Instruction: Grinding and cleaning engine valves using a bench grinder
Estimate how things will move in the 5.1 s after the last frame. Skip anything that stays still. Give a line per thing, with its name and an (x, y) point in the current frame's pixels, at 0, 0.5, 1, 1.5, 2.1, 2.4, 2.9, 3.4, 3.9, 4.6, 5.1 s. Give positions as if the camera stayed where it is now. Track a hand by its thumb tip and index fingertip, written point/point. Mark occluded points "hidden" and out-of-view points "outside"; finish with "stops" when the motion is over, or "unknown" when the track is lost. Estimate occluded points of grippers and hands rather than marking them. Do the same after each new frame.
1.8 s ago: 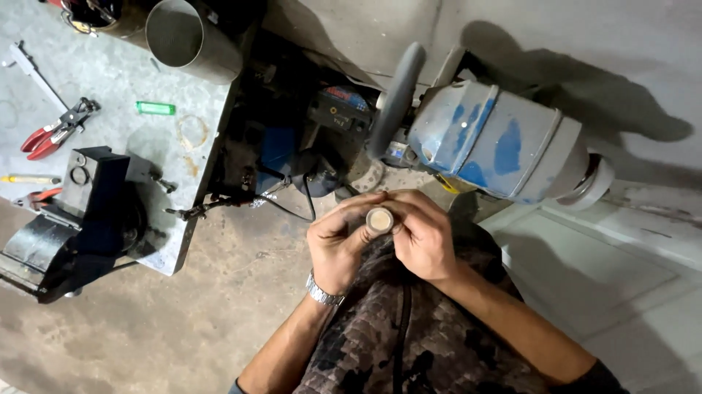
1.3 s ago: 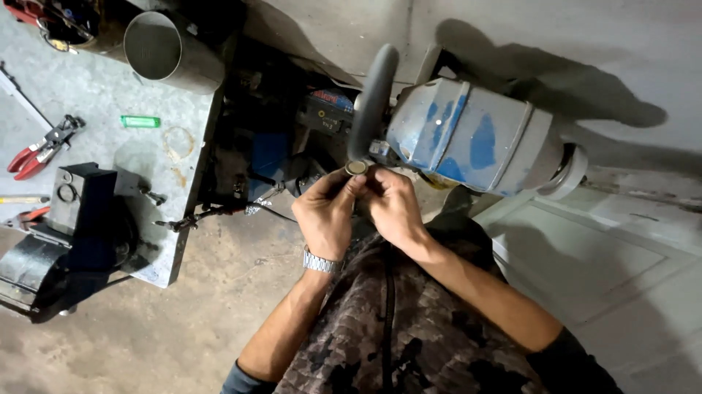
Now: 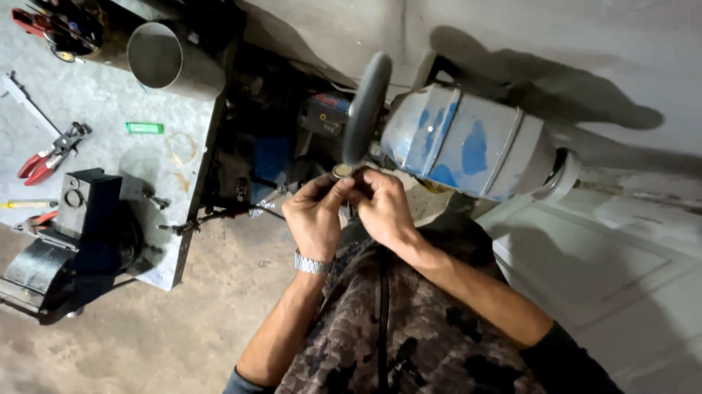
metal engine valve: (343, 172) (342, 173) (344, 172) (346, 171) (358, 217) (363, 222) (355, 174) (354, 177) (371, 225) (365, 231) (354, 173)
left hand: (350, 180)/(343, 182) (351, 177)/(342, 180) (352, 175)/(345, 178) (353, 176)/(346, 180) (364, 216)/(355, 208) (366, 221)/(359, 209) (356, 181)/(349, 182) (355, 182)/(350, 182) (371, 224)/(364, 214) (361, 230)/(361, 216) (356, 179)/(349, 181)
right hand: (336, 185)/(338, 194) (333, 180)/(335, 195) (336, 186)/(336, 194) (337, 192)/(337, 196) (359, 200)/(352, 209) (364, 200)/(357, 209) (350, 194)/(346, 188) (348, 190)/(344, 190) (386, 203)/(367, 213) (368, 208)/(371, 225) (357, 190)/(353, 187)

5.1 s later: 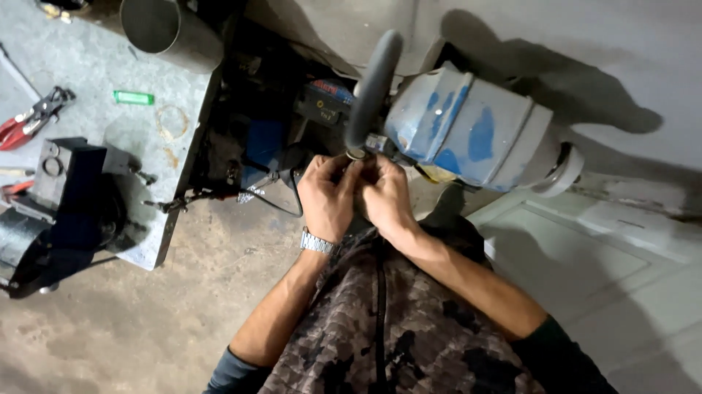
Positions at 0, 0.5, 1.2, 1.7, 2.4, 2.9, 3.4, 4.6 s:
metal engine valve: (355, 155) (352, 155) (357, 154) (362, 198) (352, 153) (354, 152) (359, 154) (362, 152)
left hand: (357, 161)/(350, 163) (355, 157)/(347, 161) (360, 159)/(352, 162) (367, 198)/(359, 185) (353, 159)/(352, 164) (351, 162)/(352, 165) (359, 160)/(361, 157) (366, 157)/(365, 163)
right hand: (357, 173)/(353, 170) (358, 175)/(347, 165) (363, 169)/(358, 168) (359, 181)/(362, 193) (349, 175)/(345, 180) (346, 173)/(346, 182) (353, 175)/(350, 180) (357, 172)/(356, 176)

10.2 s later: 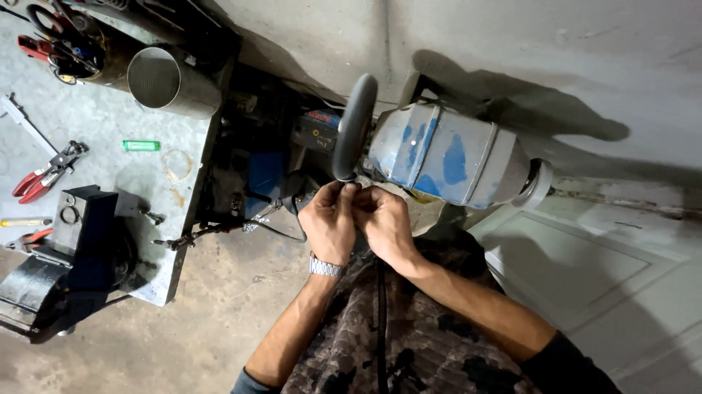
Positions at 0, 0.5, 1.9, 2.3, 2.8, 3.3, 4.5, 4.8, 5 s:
metal engine valve: (347, 181) (350, 203) (343, 184) (344, 182) (350, 181) (350, 182) (348, 182) (346, 185) (353, 208)
left hand: (351, 183)/(352, 184) (352, 205)/(356, 197) (352, 189)/(346, 189) (347, 184)/(351, 186) (357, 185)/(352, 185) (353, 183)/(352, 184) (354, 185)/(351, 183) (348, 191)/(354, 187) (354, 208)/(361, 202)

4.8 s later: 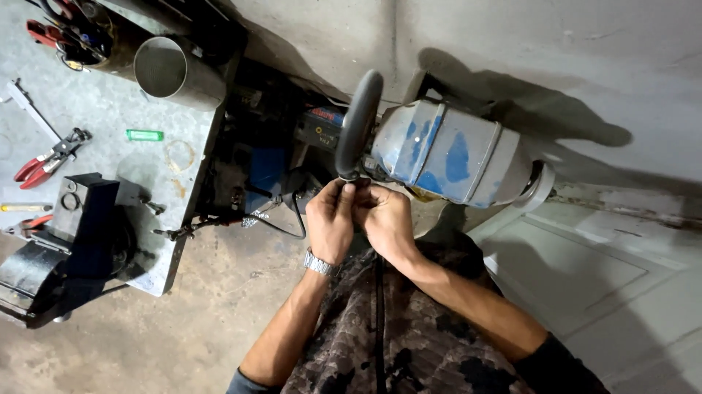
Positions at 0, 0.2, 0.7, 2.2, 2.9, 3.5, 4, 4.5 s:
metal engine valve: (348, 180) (355, 201) (344, 204) (351, 188) (354, 184) (355, 182) stops
left hand: (350, 185)/(356, 181) (356, 202)/(363, 196) (340, 215)/(332, 195) (339, 184)/(336, 182) (358, 184)/(365, 183) stops
right hand: (344, 201)/(344, 201) (353, 204)/(356, 202) (355, 210)/(355, 206) (367, 196)/(366, 189) (364, 193)/(368, 191) (368, 193)/(370, 193) (368, 196)/(369, 192) (367, 200)/(369, 193)

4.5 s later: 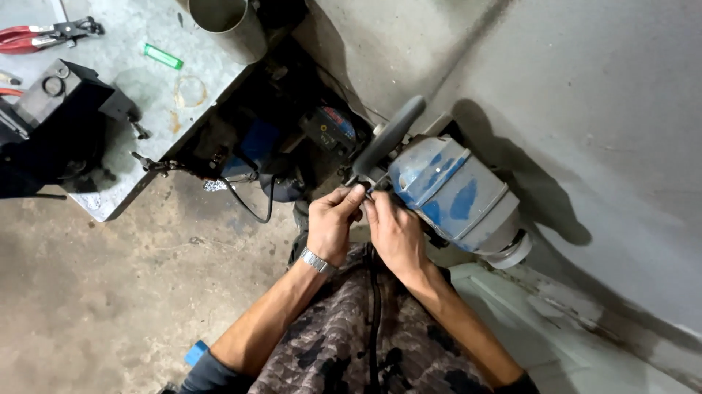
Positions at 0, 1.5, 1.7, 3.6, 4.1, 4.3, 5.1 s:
left hand: (361, 191)/(364, 195) (364, 188)/(371, 196) (361, 190)/(367, 200) (362, 187)/(374, 179) (338, 190)/(326, 178) (337, 184)/(329, 164) (347, 172)/(347, 164)
right hand: (364, 207)/(368, 201) (367, 203)/(369, 201) (370, 202)/(369, 202) (378, 185)/(376, 179) (367, 195)/(365, 194) (368, 190)/(364, 199) (371, 186)/(359, 204)

